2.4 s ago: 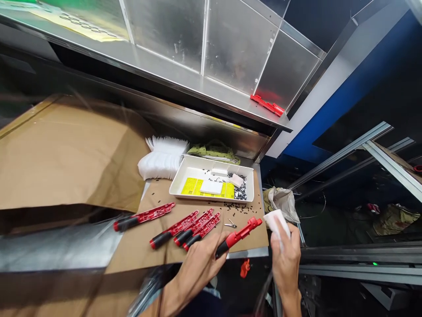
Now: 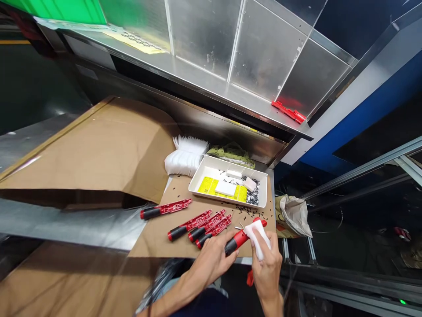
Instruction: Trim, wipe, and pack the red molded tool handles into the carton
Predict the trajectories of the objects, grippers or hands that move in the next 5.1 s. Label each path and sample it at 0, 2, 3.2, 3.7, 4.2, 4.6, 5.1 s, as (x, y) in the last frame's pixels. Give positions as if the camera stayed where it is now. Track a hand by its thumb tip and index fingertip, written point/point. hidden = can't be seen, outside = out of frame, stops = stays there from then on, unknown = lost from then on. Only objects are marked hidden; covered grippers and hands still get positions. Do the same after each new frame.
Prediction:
white wiping sponge: (257, 237) (260, 235) (265, 239) (253, 243) (277, 240) (249, 238) (240, 249)
red and black tool handle: (241, 238) (173, 215) stops
red and black tool handle: (189, 225) (190, 225) (240, 251) (241, 242) (237, 240) (234, 249) (236, 252)
left hand: (236, 250)/(241, 238) (186, 233)/(189, 231) (234, 252)/(240, 257) (230, 233)/(244, 236) (215, 232)/(241, 232) (230, 235)/(236, 255) (230, 236)/(235, 273)
right hand: (260, 238)/(255, 225) (256, 251)/(259, 228) (258, 257)/(257, 237) (256, 254)/(255, 234) (274, 253)/(279, 230) (254, 251)/(253, 229) (253, 252)/(250, 231)

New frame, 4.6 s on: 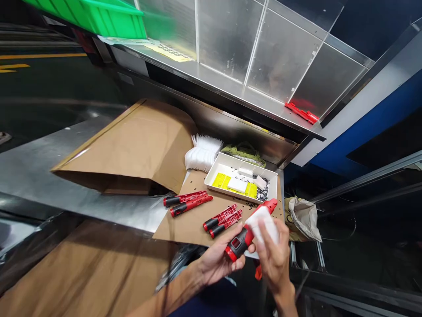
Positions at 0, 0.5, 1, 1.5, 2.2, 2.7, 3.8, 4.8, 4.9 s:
white wiping sponge: (262, 225) (253, 235) (270, 222) (292, 216) (258, 232) (277, 220) (273, 224) stops
red and black tool handle: (251, 231) (252, 233) (256, 236) (258, 239) (257, 230) (259, 246) (258, 231) (195, 211) (195, 210)
left hand: (244, 222)/(250, 240) (245, 222)/(249, 255) (250, 225)/(258, 244) (253, 231)/(253, 256) (250, 230)/(250, 245) (255, 233)/(263, 244) (253, 234)/(262, 227) (218, 214)/(218, 217) (218, 212)/(218, 215)
right hand: (267, 238)/(266, 218) (265, 240)/(263, 220) (270, 234)/(268, 216) (283, 231)/(283, 213) (268, 235)/(270, 216) (280, 231)/(277, 214) (273, 232)/(267, 218) (273, 232)/(276, 218) (273, 232)/(275, 218)

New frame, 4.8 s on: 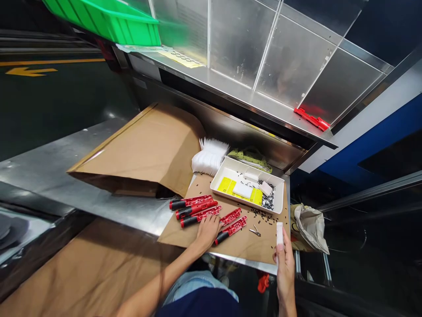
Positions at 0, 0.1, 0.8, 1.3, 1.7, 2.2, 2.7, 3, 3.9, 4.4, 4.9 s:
white wiping sponge: (280, 235) (279, 236) (286, 224) (289, 229) (281, 234) (292, 231) (298, 227) (297, 231) (295, 226) (290, 238) (284, 232)
red and black tool handle: (226, 220) (226, 220) (258, 244) (262, 246) (264, 248) (264, 244) (270, 242) (272, 247) (266, 247) (262, 248) (259, 243)
left hand: (222, 221)/(223, 223) (223, 219)/(223, 222) (253, 241)/(259, 254) (256, 236)/(261, 254) (258, 228)/(269, 259) (259, 235)/(265, 241) (262, 251)/(269, 236) (267, 264)/(272, 247) (262, 242)/(272, 243) (262, 240)/(265, 235) (262, 244)/(262, 227)
right hand: (280, 244)/(282, 229) (279, 245)/(282, 229) (277, 242)/(278, 223) (280, 249)/(278, 231) (277, 248)/(276, 228) (283, 251)/(281, 231) (290, 245)/(288, 226) (295, 239)/(295, 220) (291, 241)/(290, 222) (290, 242)/(286, 224) (280, 249)/(274, 230)

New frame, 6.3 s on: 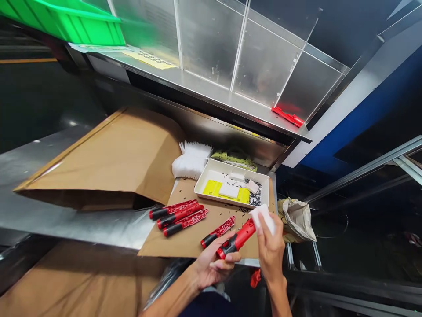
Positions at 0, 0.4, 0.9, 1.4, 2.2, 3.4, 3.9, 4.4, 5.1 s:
white wiping sponge: (263, 219) (276, 222) (266, 233) (252, 232) (247, 238) (269, 229) (279, 220) (297, 221) (273, 226)
red and black tool handle: (239, 239) (216, 236) (200, 223) stops
red and black tool handle: (218, 232) (218, 232) (218, 232) (233, 241) (248, 240) (250, 234) (254, 237) (251, 239) (246, 242)
left hand: (237, 232)/(227, 257) (217, 244)/(223, 232) (216, 234)/(217, 219) (229, 231)/(237, 246) (235, 220)/(256, 241) (241, 254)/(253, 235) (243, 256)/(256, 240) unknown
right hand: (254, 238)/(252, 221) (273, 228)/(274, 215) (263, 239)/(266, 225) (258, 242)/(259, 223) (257, 246)/(255, 226) (272, 252)/(259, 233) (276, 238)/(273, 219) (293, 233)/(291, 217) (274, 240)/(268, 222)

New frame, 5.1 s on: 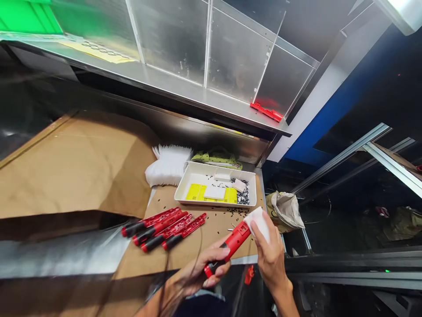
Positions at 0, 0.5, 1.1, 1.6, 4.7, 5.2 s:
white wiping sponge: (258, 224) (255, 223) (257, 215) (252, 219) hidden hidden
left hand: (232, 249)/(244, 236) (231, 241)/(239, 239) (226, 227)/(229, 251) (219, 224)/(247, 244) unknown
right hand: (261, 237)/(252, 221) (256, 240)/(248, 224) (253, 237)/(248, 219) (247, 246)/(240, 229) unknown

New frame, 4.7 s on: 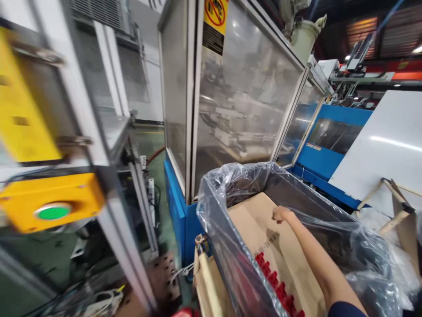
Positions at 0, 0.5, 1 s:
red and black tool handle: hidden (253, 266) (258, 221)
right hand: (269, 215)/(272, 212) (246, 245)/(249, 241) (260, 206)/(261, 205)

